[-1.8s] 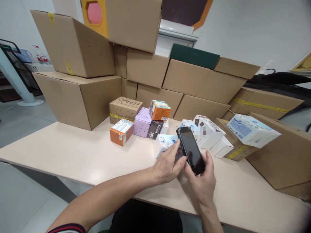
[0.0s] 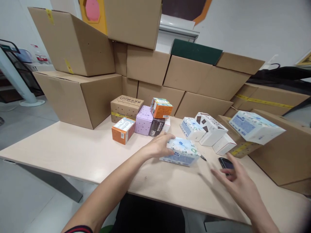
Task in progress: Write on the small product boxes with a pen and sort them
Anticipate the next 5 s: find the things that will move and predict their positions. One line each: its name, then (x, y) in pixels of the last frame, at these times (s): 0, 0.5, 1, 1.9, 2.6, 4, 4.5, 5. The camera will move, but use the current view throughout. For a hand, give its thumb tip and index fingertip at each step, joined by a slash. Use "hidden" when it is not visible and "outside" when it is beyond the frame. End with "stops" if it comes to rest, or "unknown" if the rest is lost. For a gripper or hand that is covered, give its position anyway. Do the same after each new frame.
black smartphone: (227, 166) (240, 178) stops
white and blue tissue pack: (180, 151) (177, 134) (176, 123) stops
white and blue tissue pack: (192, 129) (192, 129) (192, 129) (193, 127) (183, 143) (184, 140) (186, 136) (181, 138)
left hand: (173, 154)/(176, 139) (177, 149)/(178, 145) (177, 164)/(176, 164) (178, 163)/(175, 165) (158, 128)/(161, 134) (158, 135)/(158, 140) (158, 135)/(160, 133) unknown

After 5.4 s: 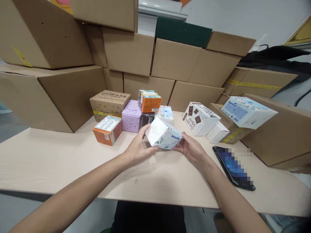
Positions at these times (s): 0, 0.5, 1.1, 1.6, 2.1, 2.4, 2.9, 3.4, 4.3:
white and blue tissue pack: (164, 134) (165, 138) (164, 143) (164, 143) (164, 141) stops
black pen: (181, 136) (181, 136) (185, 138) (208, 132) (199, 160) (198, 160) (199, 158) (198, 157) (187, 146)
left hand: (157, 148)/(150, 125) (154, 150)/(152, 124) (158, 153)/(159, 131) (157, 152)/(158, 131) (158, 151)/(158, 129) (159, 151)/(159, 129) (159, 152)/(160, 129) (159, 151)/(160, 130) (156, 150)/(157, 126)
right hand: (181, 132)/(176, 135) (170, 141)/(169, 143) (187, 138)/(189, 134) (196, 131)/(197, 132) (178, 146)/(178, 142) (176, 146)/(174, 143) (176, 145)/(173, 143) (175, 145)/(173, 142) (190, 143)/(184, 140)

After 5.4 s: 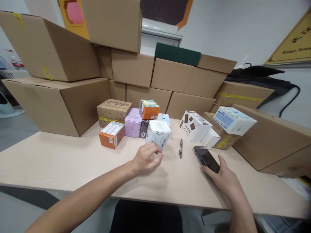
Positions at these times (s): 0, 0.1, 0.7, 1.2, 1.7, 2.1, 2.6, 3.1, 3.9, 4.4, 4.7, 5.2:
black smartphone: (207, 160) (200, 154) (165, 131) (161, 133) (163, 133) (166, 134) (222, 163) (227, 169) (228, 175) stops
white and blue tissue pack: (158, 134) (158, 134) (158, 134) (158, 134) (158, 134) (158, 134) (159, 133) (161, 136) (177, 119) (167, 113) stops
white Super Meal box: (195, 126) (195, 126) (195, 126) (195, 126) (195, 126) (195, 126) (195, 126) (195, 126) (195, 126) (195, 126) (191, 126) (205, 129)
left hand: (160, 155)/(161, 154) (168, 157)/(170, 158) (159, 126)/(170, 127) (158, 128)/(169, 129) (158, 127)/(169, 129) (159, 128)/(171, 132) (159, 136)/(161, 124) (161, 139)/(161, 125) (162, 136)/(163, 138) (165, 141)/(165, 144) (166, 143)/(166, 146) (158, 134)/(161, 136)
right hand: (204, 164)/(219, 155) (197, 159)/(210, 149) (167, 141)/(182, 122) (166, 143)/(181, 123) (166, 144)/(181, 123) (169, 144)/(186, 124) (217, 166)/(237, 158) (220, 169)/(232, 164) (180, 125)/(187, 117) (173, 117)/(179, 110) (193, 124)/(202, 119) (219, 127)/(227, 122)

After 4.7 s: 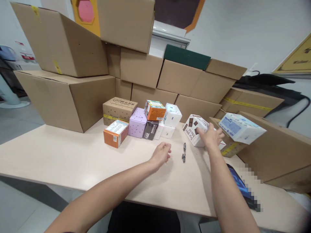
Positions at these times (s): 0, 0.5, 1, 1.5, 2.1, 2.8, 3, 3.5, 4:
white Super Meal box: (197, 130) (214, 134) (173, 146) (174, 146) (175, 157) (166, 159) (167, 156) (171, 145) (170, 145)
left hand: (170, 145)/(171, 148) (163, 135)/(166, 138) (148, 118)/(151, 119) (158, 126)/(154, 132) (152, 142)/(150, 142) (150, 137)/(139, 142) (155, 138)/(145, 149) (156, 143)/(152, 122) (158, 144)/(153, 120)
right hand: (198, 128)/(208, 124) (228, 133)/(235, 128) (185, 144)/(184, 135) (192, 142)/(180, 137) (190, 154)/(186, 152) (179, 149)/(177, 155) (180, 148)/(176, 152) (187, 146)/(185, 139) (187, 156)/(183, 154)

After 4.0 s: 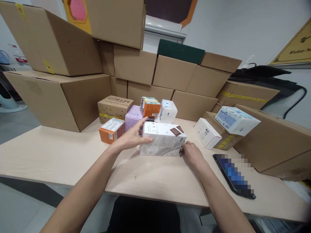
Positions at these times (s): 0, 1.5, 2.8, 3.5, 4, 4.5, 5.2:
black smartphone: (234, 175) (234, 175) (234, 175) (225, 172) (221, 157) (178, 144) (176, 139)
black pen: (181, 151) (181, 122) hidden (183, 149) stops
white Super Meal box: (162, 139) (161, 140) (164, 139) (153, 139) stops
left hand: (153, 140)/(148, 117) (157, 140)/(157, 131) (157, 142)/(154, 121) (162, 165)/(167, 159) (191, 144)/(198, 148) (173, 129)/(182, 129) (171, 129)/(180, 128)
right hand: (184, 151)/(180, 149) (172, 123)/(173, 128) unknown

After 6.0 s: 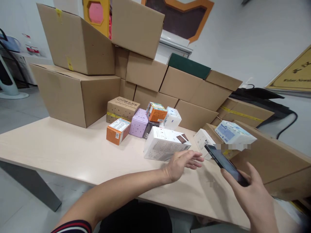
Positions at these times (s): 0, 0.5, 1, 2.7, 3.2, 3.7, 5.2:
black smartphone: (226, 165) (237, 190) (244, 194) stops
black pen: (186, 156) (186, 156) (186, 156) (186, 156) (186, 156) (186, 156) (196, 142)
white Super Meal box: (166, 144) (164, 142) (169, 145) (142, 132) stops
slim white product box: (204, 141) (204, 141) (204, 141) (206, 138) (195, 149) (193, 153) (202, 157)
left hand: (194, 150)/(203, 156) (193, 153)/(194, 148) (166, 147)/(169, 133) unknown
right hand: (222, 167)/(245, 162) (232, 189)/(253, 192) (197, 161)/(200, 153) (221, 147)/(219, 144) (195, 156)/(195, 148) (194, 149)/(192, 153) (195, 151)/(197, 152)

